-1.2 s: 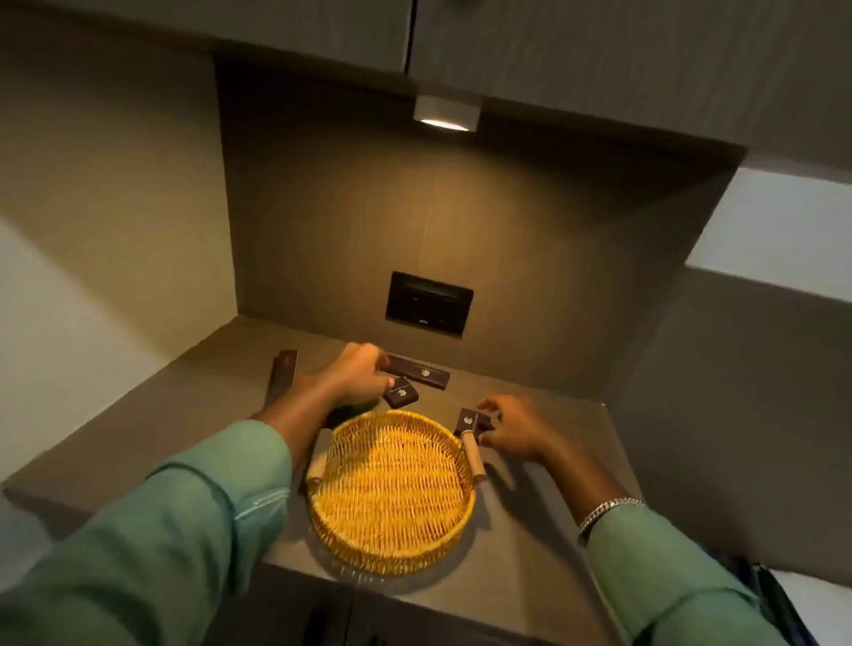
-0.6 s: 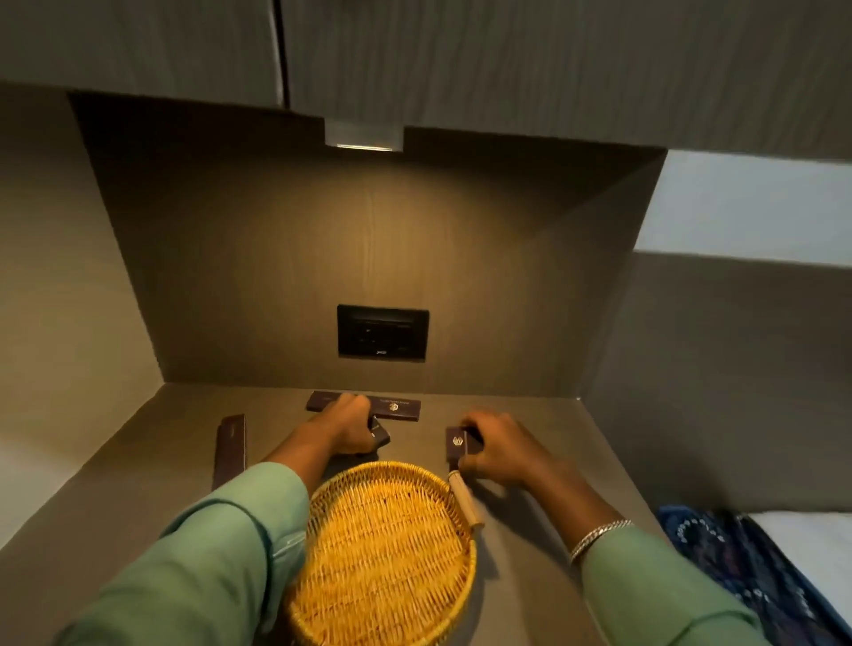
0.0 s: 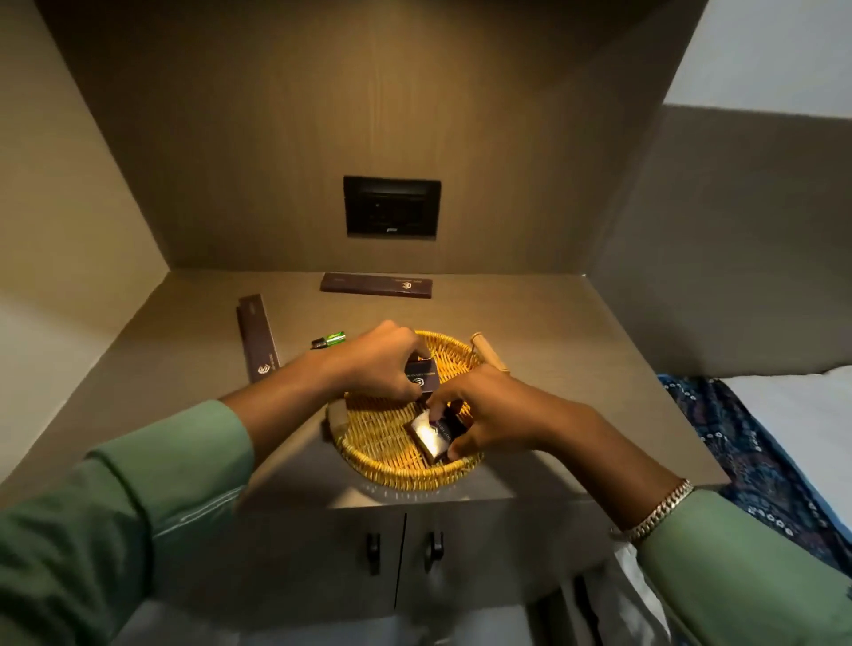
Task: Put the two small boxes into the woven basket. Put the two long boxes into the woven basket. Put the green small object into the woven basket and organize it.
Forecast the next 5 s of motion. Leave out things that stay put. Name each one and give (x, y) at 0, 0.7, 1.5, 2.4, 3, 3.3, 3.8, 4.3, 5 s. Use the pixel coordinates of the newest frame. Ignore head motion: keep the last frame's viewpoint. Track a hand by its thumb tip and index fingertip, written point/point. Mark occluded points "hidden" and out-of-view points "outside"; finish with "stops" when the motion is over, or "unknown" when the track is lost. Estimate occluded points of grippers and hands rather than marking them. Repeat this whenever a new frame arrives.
small dark brown box: (422, 376) (421, 394) stops
long dark brown box: (257, 340) (257, 340) (262, 351) (367, 359) (379, 409) (372, 401) (373, 393) stops
long dark brown box: (377, 285) (377, 285) (378, 285) (446, 336) (447, 366) stops
small green bottle: (329, 341) (329, 341) (329, 341) (329, 341) (329, 341) (329, 341) (329, 341) (329, 341) (350, 292)
left hand: (425, 392)/(430, 365) (428, 403)/(425, 367) (280, 322)/(253, 323) (389, 324)/(350, 292) (382, 358)/(370, 331) (386, 360)/(376, 309) (370, 352)/(348, 320) (350, 400)/(343, 387) (350, 389)/(346, 385)
right hand: (446, 452)/(430, 421) (450, 423)/(434, 408) (404, 290)/(400, 281) (435, 357)/(436, 332) (434, 380)/(444, 365) (438, 379)/(445, 365) (384, 315)/(381, 307) (314, 317)/(317, 316) (334, 286)/(342, 280)

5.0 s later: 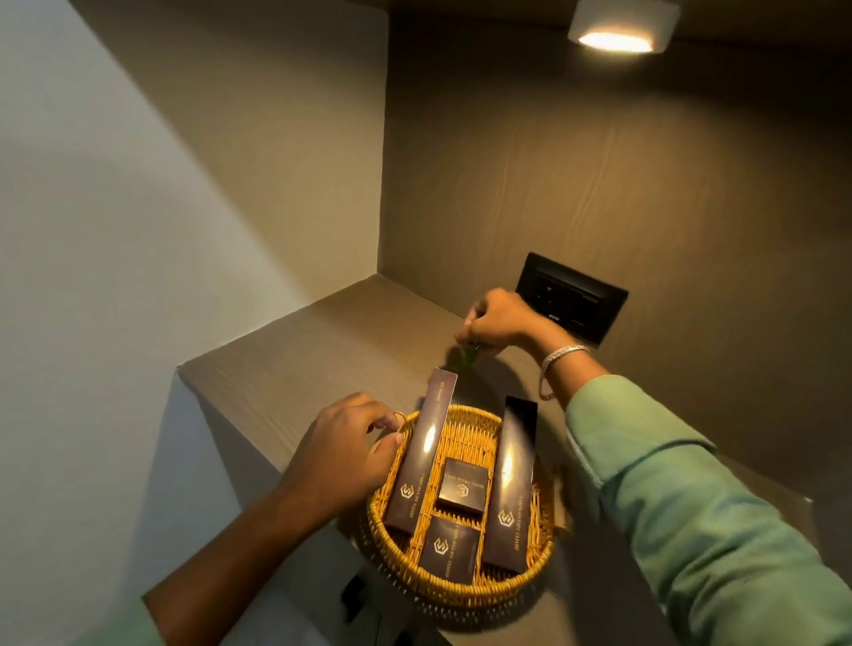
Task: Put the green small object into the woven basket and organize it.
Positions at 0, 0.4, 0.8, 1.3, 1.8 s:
small green bottle: (470, 352) (471, 425) (466, 446) (466, 428) (466, 428)
round woven basket: (459, 506) (459, 506) (459, 506) (458, 500) (442, 451)
left hand: (399, 432)/(399, 426) (395, 430)/(399, 425) (390, 444)/(395, 425) (382, 443)/(389, 421) (387, 385)/(393, 373)
right hand: (458, 339)/(469, 337) (475, 417)/(474, 402) (463, 450)/(461, 422) (556, 487)/(552, 497) (522, 470)/(509, 476)

